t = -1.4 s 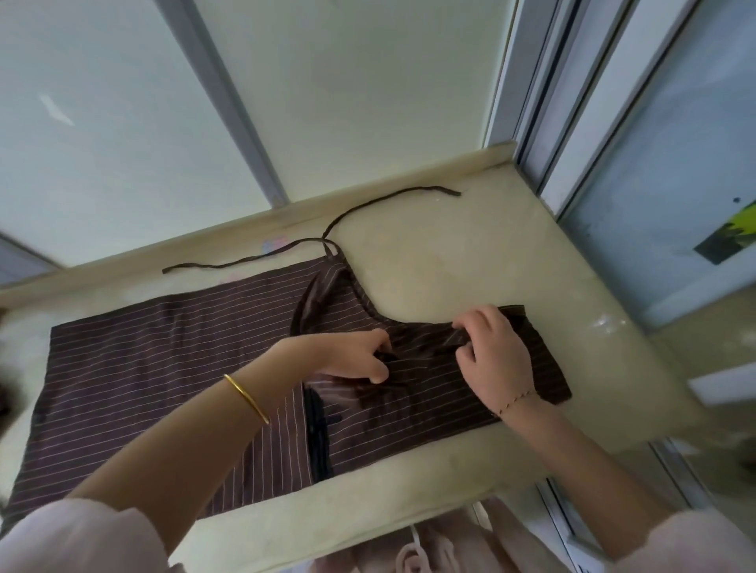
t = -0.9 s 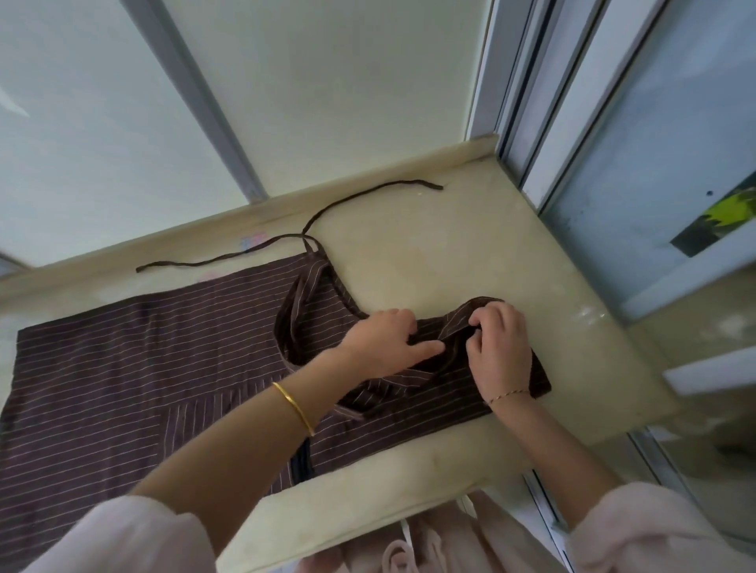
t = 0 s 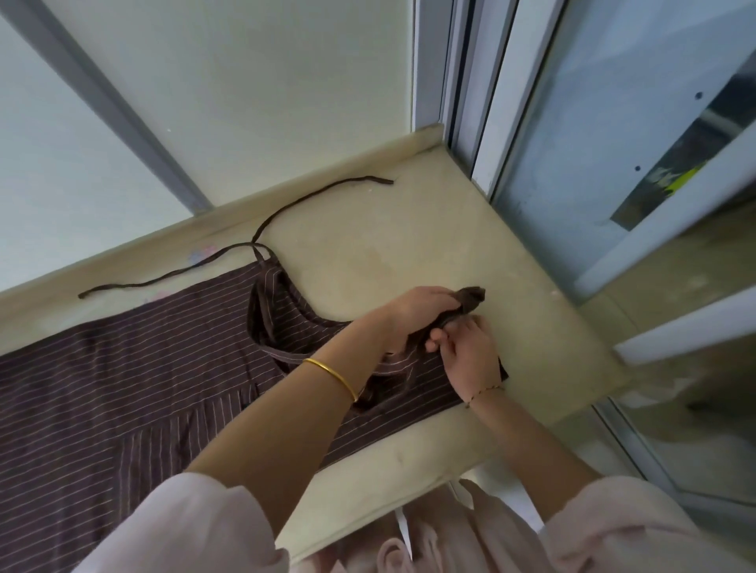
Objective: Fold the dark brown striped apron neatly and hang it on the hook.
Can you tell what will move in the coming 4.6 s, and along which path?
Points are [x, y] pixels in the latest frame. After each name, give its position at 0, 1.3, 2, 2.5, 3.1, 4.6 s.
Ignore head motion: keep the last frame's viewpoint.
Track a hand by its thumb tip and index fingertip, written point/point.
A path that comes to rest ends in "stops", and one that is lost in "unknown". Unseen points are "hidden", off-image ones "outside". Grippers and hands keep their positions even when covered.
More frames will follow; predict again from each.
dark brown striped apron: [219, 390] [211, 414] [186, 407] [158, 368] [222, 399] [224, 409]
left hand: [456, 308]/[469, 310] [283, 342]/[281, 358] [114, 333]/[112, 307] [75, 291]/[69, 282] [90, 486]/[123, 461] [302, 389]/[301, 370]
right hand: [447, 340]/[441, 337] [371, 340]/[373, 347] [257, 276]/[244, 258] [240, 224]/[234, 223] [295, 385]/[300, 358] [341, 399]/[334, 377]

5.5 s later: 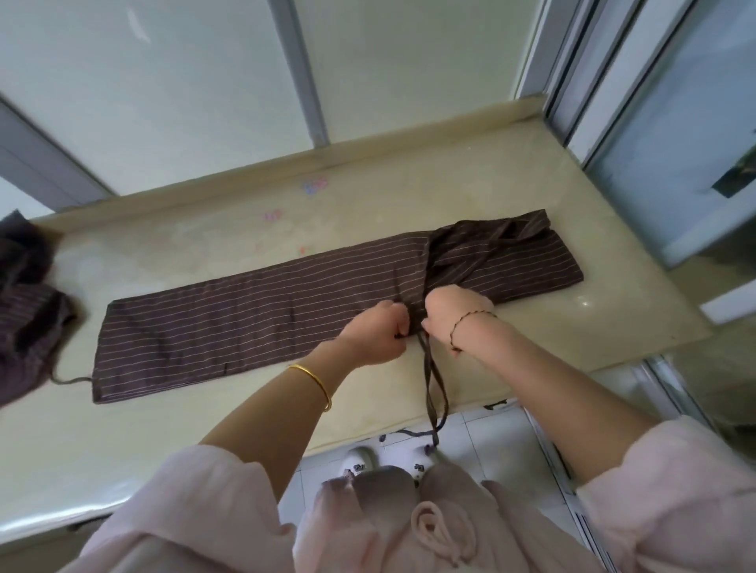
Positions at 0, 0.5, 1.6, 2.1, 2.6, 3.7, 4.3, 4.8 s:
dark brown striped apron: [343, 301] [338, 298] [392, 277] [451, 276] [371, 285] [359, 303] [363, 287] [361, 287]
left hand: [399, 334]/[407, 326] [181, 336]/[179, 321] [414, 205]/[408, 204] [404, 249]/[387, 240] [330, 296]/[328, 311] [324, 357]/[312, 363] [328, 262]/[320, 257] [299, 248]/[296, 229]
right hand: [430, 313]/[436, 324] [273, 325]/[275, 290] [386, 246]/[419, 231] [553, 255]/[566, 255] [428, 169]/[420, 155] [405, 319]/[392, 319] [384, 273]/[410, 267] [404, 249]/[432, 246]

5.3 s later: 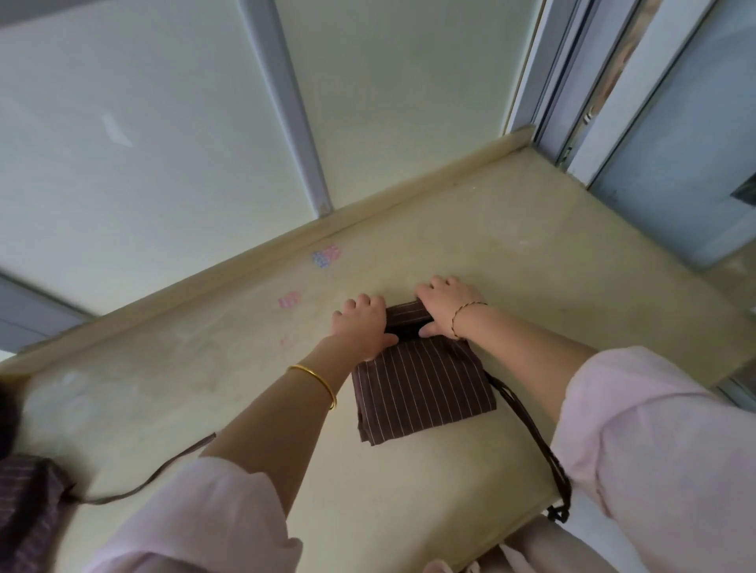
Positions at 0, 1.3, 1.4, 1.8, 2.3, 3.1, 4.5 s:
dark brown striped apron: [422, 372] [400, 426] [396, 418] [388, 407] [406, 405] [418, 397] [387, 332]
left hand: [396, 331]/[378, 304] [372, 452]/[373, 419] [365, 425]/[359, 403] [349, 387]/[329, 382] [401, 378]/[387, 360] [399, 383]/[423, 363] [349, 324]/[363, 317]
right hand: [415, 329]/[423, 297] [425, 434]/[433, 416] [419, 402]/[437, 395] [408, 370]/[438, 365] [473, 352]/[459, 348] [421, 291]/[419, 293] [399, 302]/[402, 310]

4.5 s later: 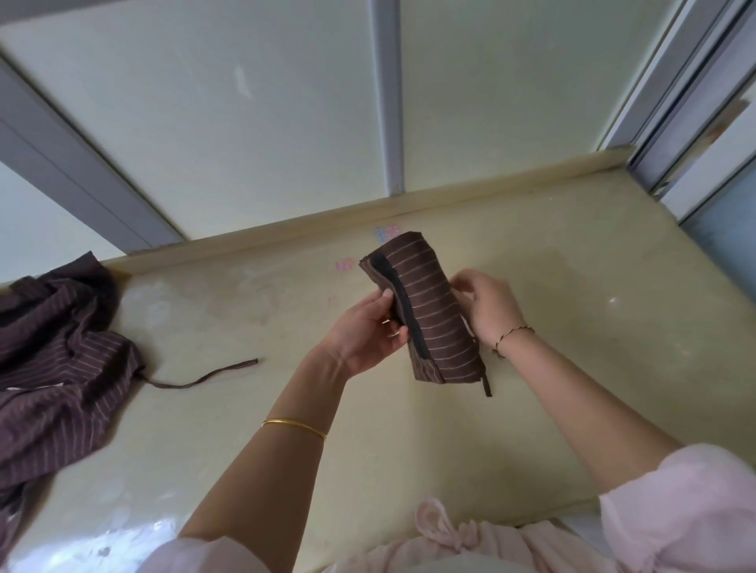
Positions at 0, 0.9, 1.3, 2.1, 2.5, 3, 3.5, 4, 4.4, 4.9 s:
dark brown striped apron: [428, 310] [427, 317] [428, 312] [439, 354] [439, 369] [438, 374] [445, 377] [438, 382] [443, 379] [432, 372]
left hand: [394, 293]/[409, 289] [412, 293]/[423, 303] [408, 306]/[425, 309] [451, 340]/[443, 361] [426, 363]/[441, 349] [437, 367]/[447, 366] [441, 352]/[458, 352] [436, 343]/[448, 347] [443, 363]/[446, 352] [425, 353]/[423, 344]
right hand: [445, 284]/[447, 293] [446, 338]/[442, 341] [435, 285]/[441, 319] [439, 353]/[448, 336] [458, 358]/[440, 350] [446, 354]/[440, 350] [462, 342]/[436, 331] [447, 342]/[453, 350] [460, 341]/[454, 349] [444, 352]/[423, 346]

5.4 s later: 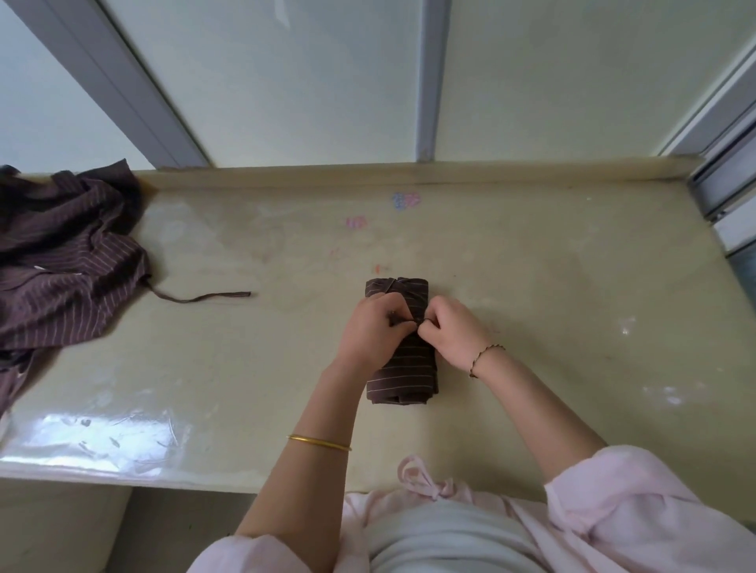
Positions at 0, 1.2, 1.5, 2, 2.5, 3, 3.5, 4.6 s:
dark brown striped apron: [404, 345] [412, 336] [411, 335] [414, 336] [409, 338] [417, 336] [419, 325] [414, 327]
left hand: [410, 325]/[409, 326] [436, 315]/[438, 312] [427, 301]/[432, 315] [418, 295]/[425, 304] [415, 297]/[410, 314] [399, 311]/[412, 286] [415, 302]/[420, 300] [410, 319]/[414, 320]
right hand: [423, 321]/[431, 329] [435, 297]/[439, 320] [450, 310]/[432, 298] [440, 308]/[435, 313] [421, 317]/[420, 310] [427, 312]/[419, 312] [432, 312]/[428, 307] [446, 305]/[444, 304]

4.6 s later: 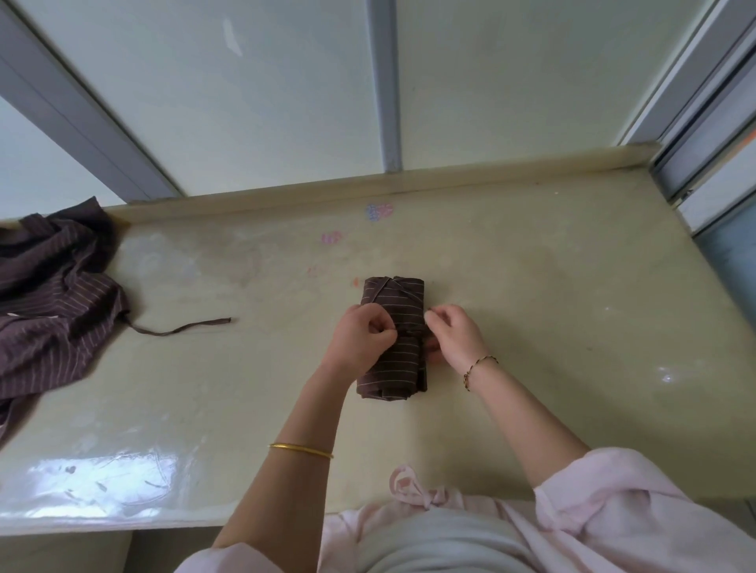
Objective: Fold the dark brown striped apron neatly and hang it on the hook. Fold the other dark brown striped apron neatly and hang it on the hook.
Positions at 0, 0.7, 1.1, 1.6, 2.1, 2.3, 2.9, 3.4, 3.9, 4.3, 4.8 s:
dark brown striped apron: [396, 338] [386, 220] [375, 33] outside hidden hidden hidden hidden hidden hidden hidden
dark brown striped apron: [50, 307] [50, 307] [50, 307] [50, 307] [50, 307] [50, 307] [50, 307] [50, 307] [32, 312] [64, 299] [81, 297]
left hand: [391, 330]/[393, 331] [344, 155]/[348, 152] outside unknown
right hand: [425, 313]/[423, 312] [423, 184]/[410, 183] [375, 75]/[356, 21] unknown

